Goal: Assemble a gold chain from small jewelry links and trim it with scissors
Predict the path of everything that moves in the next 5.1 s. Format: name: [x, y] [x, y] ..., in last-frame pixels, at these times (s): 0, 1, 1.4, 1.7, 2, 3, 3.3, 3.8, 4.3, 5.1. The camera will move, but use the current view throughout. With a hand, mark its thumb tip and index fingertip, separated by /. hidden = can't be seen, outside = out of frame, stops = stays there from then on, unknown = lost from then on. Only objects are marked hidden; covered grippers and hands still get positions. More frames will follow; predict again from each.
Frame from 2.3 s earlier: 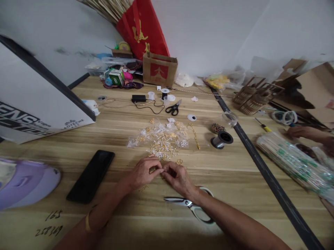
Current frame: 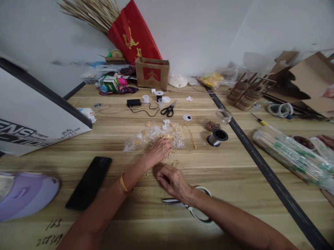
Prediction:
left hand: [172, 149]/[171, 153] [157, 149]/[157, 151] [151, 172]/[153, 173] [156, 178]/[159, 180] [159, 177]/[159, 178] [158, 176]/[158, 177] [157, 176]/[157, 176] [156, 173]/[155, 174] stops
right hand: [161, 177]/[158, 180] [161, 176]/[159, 179] [161, 172]/[162, 173] [160, 171]/[161, 173] [159, 171]/[161, 173] [164, 178]/[163, 179] [165, 176]/[164, 177] [165, 175]/[165, 177] [162, 175]/[162, 175] [162, 176]/[161, 178]

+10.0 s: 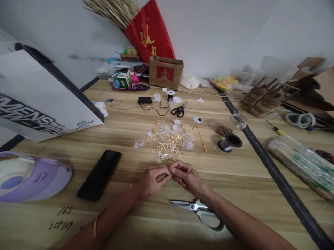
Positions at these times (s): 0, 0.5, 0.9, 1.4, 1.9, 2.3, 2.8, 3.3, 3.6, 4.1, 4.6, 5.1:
left hand: [171, 176]/[171, 179] [172, 176]/[174, 178] [161, 158]/[163, 160] [162, 153]/[164, 154] [162, 155]/[164, 151] [159, 149]/[162, 150] [158, 150]/[160, 151] [159, 150]/[160, 152] [161, 151]/[162, 151] [156, 153]/[157, 154] [156, 152]/[159, 153] [157, 152]/[162, 150]
right hand: [172, 169]/[172, 173] [175, 166]/[174, 168] [172, 171]/[171, 173] [172, 171]/[173, 176] [169, 173]/[173, 178] [169, 174]/[171, 179] [168, 175]/[172, 180] stops

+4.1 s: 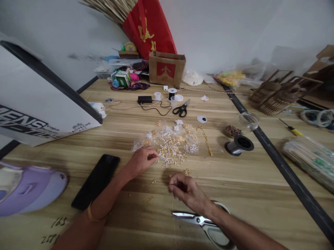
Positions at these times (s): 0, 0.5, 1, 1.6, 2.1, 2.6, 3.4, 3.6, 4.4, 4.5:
left hand: [156, 158]/[158, 159] [156, 157]/[159, 158] [157, 157]/[163, 154] [164, 159]/[168, 150] [166, 160]/[169, 152] [170, 164]/[173, 155] [169, 162]/[172, 155] [169, 162]/[172, 156] stops

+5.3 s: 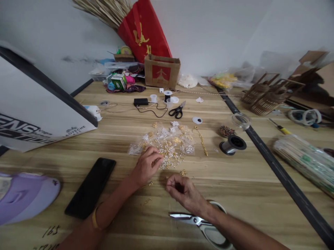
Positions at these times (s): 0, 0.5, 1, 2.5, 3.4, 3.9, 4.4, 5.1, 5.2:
left hand: [162, 159]/[163, 161] [166, 185]/[167, 184] [164, 185]/[165, 190] [149, 201]/[150, 207] [165, 191]/[164, 189] [166, 191]/[163, 189] [165, 192]/[162, 188] [163, 193]/[164, 193] [163, 193]/[164, 193]

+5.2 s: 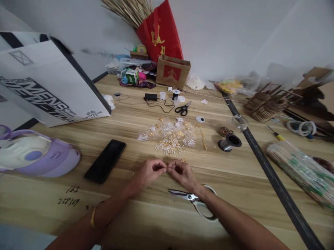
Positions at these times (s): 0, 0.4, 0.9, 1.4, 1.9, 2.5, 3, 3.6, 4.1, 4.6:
left hand: [166, 170]/[167, 171] [165, 167]/[165, 169] [166, 166]/[165, 167] [165, 166]/[165, 167] [166, 166]/[165, 168] [168, 168]/[166, 169] [168, 167]/[166, 169] [167, 169]/[166, 171] [166, 170]/[165, 172] [161, 162]/[160, 164]
right hand: [167, 169]/[169, 172] [169, 167]/[170, 170] [169, 167]/[170, 170] [168, 168]/[170, 171] [168, 168]/[170, 172] [169, 167]/[170, 170] [170, 167]/[170, 170] [168, 170]/[168, 172] [168, 170]/[168, 171] [169, 171]/[168, 163]

